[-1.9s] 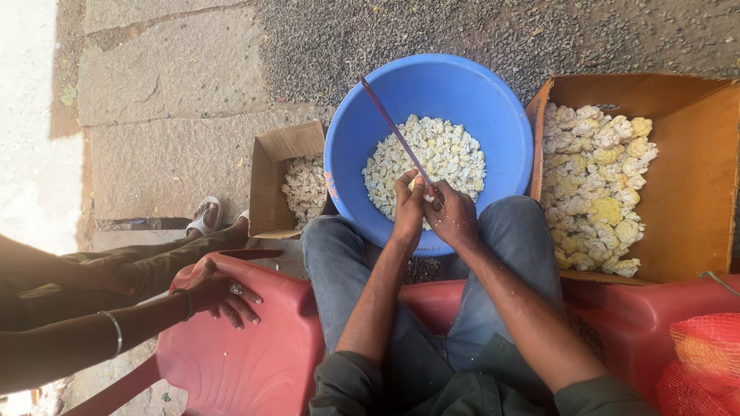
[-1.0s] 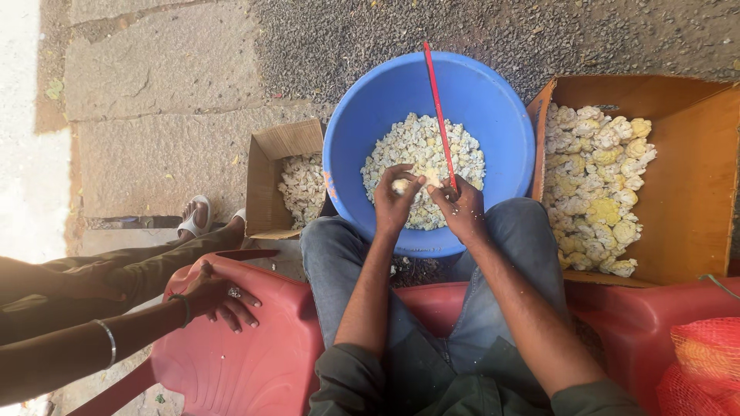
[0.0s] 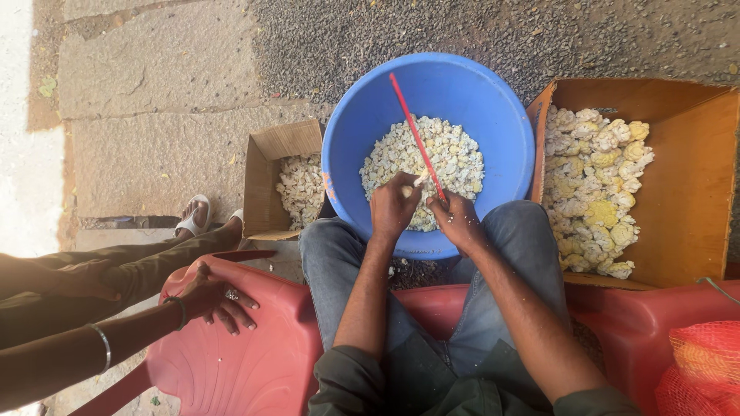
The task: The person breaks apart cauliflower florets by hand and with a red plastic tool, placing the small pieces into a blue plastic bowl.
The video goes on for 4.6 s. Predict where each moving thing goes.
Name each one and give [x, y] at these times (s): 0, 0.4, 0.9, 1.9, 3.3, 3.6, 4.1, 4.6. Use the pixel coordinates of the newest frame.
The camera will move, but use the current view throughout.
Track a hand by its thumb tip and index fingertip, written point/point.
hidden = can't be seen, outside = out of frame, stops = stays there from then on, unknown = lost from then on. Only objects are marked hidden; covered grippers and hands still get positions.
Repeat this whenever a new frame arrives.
long red-bladed knife: [425, 158] [417, 166] [423, 178] [450, 155] [438, 144] [427, 159] [400, 179] [399, 178]
small cauliflower floret: [414, 185] [409, 185] [413, 185] [352, 181] [423, 187] [401, 184] stops
left hand: [419, 187]/[416, 181] [416, 185]/[414, 181] [417, 184]/[414, 181] [326, 171]/[342, 163] [420, 179]/[423, 168] [393, 179]/[395, 169] [387, 169]/[406, 170] [409, 174]/[409, 172]
right hand: [429, 200]/[433, 209] [425, 205]/[432, 208] [425, 210]/[430, 216] [438, 191]/[433, 198] [425, 198]/[434, 189] [422, 203]/[429, 197] [417, 208]/[425, 213] [417, 210]/[423, 216]

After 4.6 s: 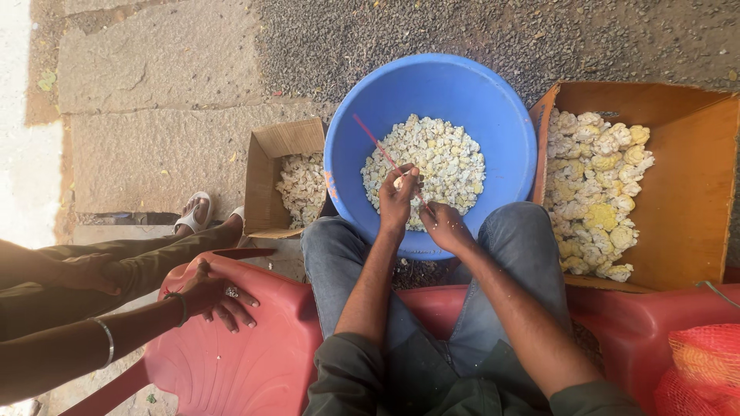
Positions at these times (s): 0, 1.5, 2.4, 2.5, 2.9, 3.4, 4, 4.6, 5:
long red-bladed knife: [402, 177] [410, 183] [411, 183] [410, 182] [418, 177] [418, 173] [400, 186] [629, 171] [607, 213]
left hand: [413, 173]/[412, 170] [415, 179]/[410, 172] [396, 172]/[411, 169] [417, 179]/[416, 170] [407, 179]/[413, 164] [396, 176]/[407, 167] [405, 177]/[407, 171] [605, 170]/[592, 163] [590, 206]/[576, 212]
right hand: [420, 209]/[426, 215] [419, 210]/[422, 217] [420, 212]/[428, 220] [420, 213]/[424, 219] [419, 209]/[422, 220] [420, 203]/[425, 213] [410, 212]/[418, 217] [602, 194]/[599, 205] [603, 232]/[609, 238]

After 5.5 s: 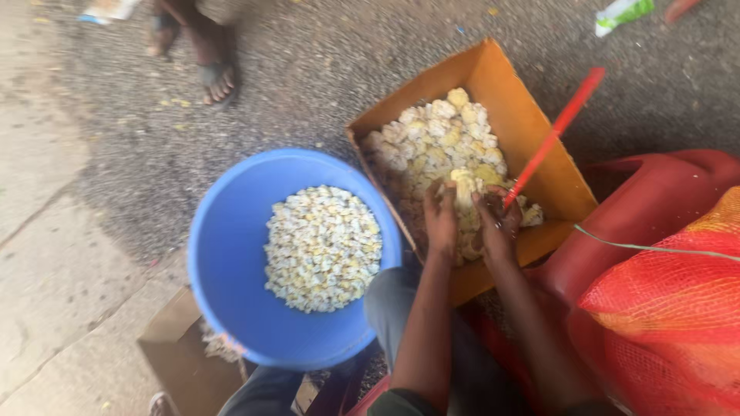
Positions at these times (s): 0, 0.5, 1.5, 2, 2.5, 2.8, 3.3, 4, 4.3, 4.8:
long red-bladed knife: [541, 155] [331, 215] [302, 284] [326, 265] [506, 162] [305, 333] [262, 346] [282, 266] [276, 277] [268, 308]
large cauliflower floret: [465, 185] [290, 301] [318, 312] [338, 299] [356, 309] [301, 347] [265, 364] [281, 351] [283, 333] [272, 339]
left hand: [455, 189]/[444, 182] [271, 313]/[277, 282] [318, 317]/[307, 287] [341, 299]/[328, 276] [320, 301]/[346, 284] [269, 367]/[299, 317] [249, 361]/[258, 340] [268, 338]/[272, 321] [285, 335]/[275, 311] [267, 333]/[264, 315]
right hand: [478, 200]/[490, 192] [327, 289]/[326, 269] [347, 320]/[354, 305] [370, 303]/[376, 290] [489, 245]/[498, 238] [351, 369]/[379, 354] [300, 368]/[320, 355] [294, 306]/[301, 308] [288, 319]/[288, 302] [306, 337]/[323, 335]

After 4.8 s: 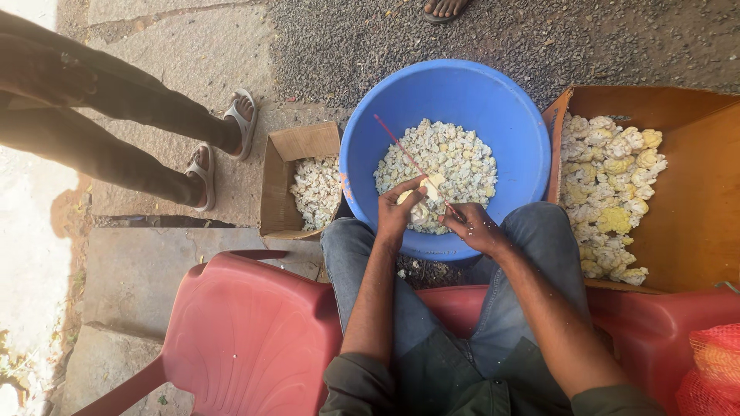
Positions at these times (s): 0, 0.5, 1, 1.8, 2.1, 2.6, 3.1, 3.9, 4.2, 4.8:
long red-bladed knife: [428, 178] [427, 179] [428, 185] [435, 180] [433, 176] [425, 185] [423, 183] [430, 185] [451, 169] hidden
large cauliflower floret: [420, 200] [422, 200] [420, 205] [419, 204] [419, 204] [418, 206] [421, 211] stops
left hand: [425, 191]/[425, 180] [434, 202]/[433, 187] [435, 204]/[432, 193] [424, 198]/[425, 187] [426, 198]/[426, 190] [427, 197]/[427, 193] [429, 201]/[433, 197] [434, 199]/[428, 203] [421, 186]/[409, 182] [435, 191]/[428, 180]
right hand: [441, 219]/[452, 227] [440, 218]/[448, 226] [436, 221]/[442, 225] [434, 212]/[440, 221] [434, 211]/[444, 222] [433, 219]/[441, 225] [435, 218]/[444, 225] [434, 222]/[444, 228] [439, 200]/[441, 210] [609, 330]/[573, 327]

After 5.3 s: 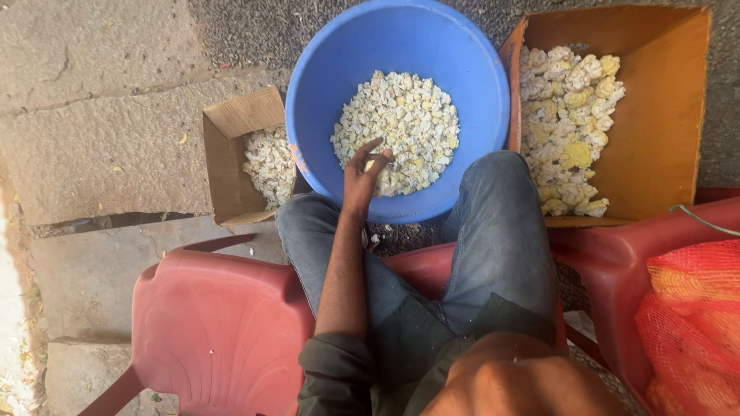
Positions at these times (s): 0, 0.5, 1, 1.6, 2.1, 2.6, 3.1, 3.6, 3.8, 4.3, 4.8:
long red-bladed knife: hidden [422, 135] [420, 125] [420, 135] [414, 124] [424, 102] [427, 112] [408, 111] [399, 124] [399, 113] [387, 164]
large cauliflower floret: [379, 173] [373, 160] [392, 173] [414, 234] [414, 234] [403, 220] [390, 204] [375, 185] [366, 165] [378, 167] [369, 169]
left hand: [386, 152]/[376, 139] [348, 139]/[360, 132] [390, 162]/[390, 159] [351, 153]/[362, 150] [412, 177]/[405, 175] [410, 171]/[404, 171] [396, 162]/[384, 168] [364, 160]/[385, 182] [336, 157]/[371, 151] [373, 151]/[373, 151] [370, 150]/[374, 150]
right hand: [571, 301]/[535, 300] [412, 170]/[424, 160] [402, 177]/[406, 153] [406, 177]/[409, 158] [410, 168]/[421, 139] [412, 150]/[416, 130] [417, 157]/[420, 139] [406, 162]/[411, 141] [393, 182]/[398, 158] [397, 168]/[408, 141] [397, 195]/[415, 202]

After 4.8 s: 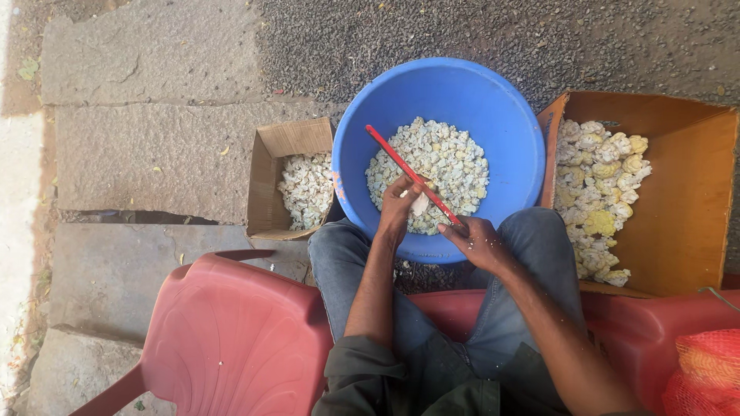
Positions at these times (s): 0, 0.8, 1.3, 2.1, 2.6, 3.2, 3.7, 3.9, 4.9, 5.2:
long red-bladed knife: [434, 199] [462, 165] [483, 158] [426, 191] [422, 199] [407, 196] [423, 141] [357, 88] [487, 156] [453, 166]
large cauliflower floret: [417, 201] [434, 209] [434, 209] [412, 192] [424, 199] [416, 188] [405, 179] [415, 181] [457, 191] [429, 189]
left hand: [421, 184]/[422, 184] [439, 191]/[445, 188] [436, 188]/[440, 178] [392, 175]/[414, 176] [428, 193]/[434, 189] [402, 175]/[415, 172] [375, 173]/[404, 166] [396, 173]/[406, 165] [420, 176]/[390, 163] [434, 184]/[436, 174]
right hand: [440, 229]/[454, 238] [448, 203]/[448, 196] [470, 185]/[454, 195] [433, 227]/[441, 232] [427, 233]/[431, 236] [415, 235]/[421, 243] [407, 181]/[408, 180] [378, 158]/[382, 136] [455, 200]/[463, 181] [446, 205]/[457, 207]

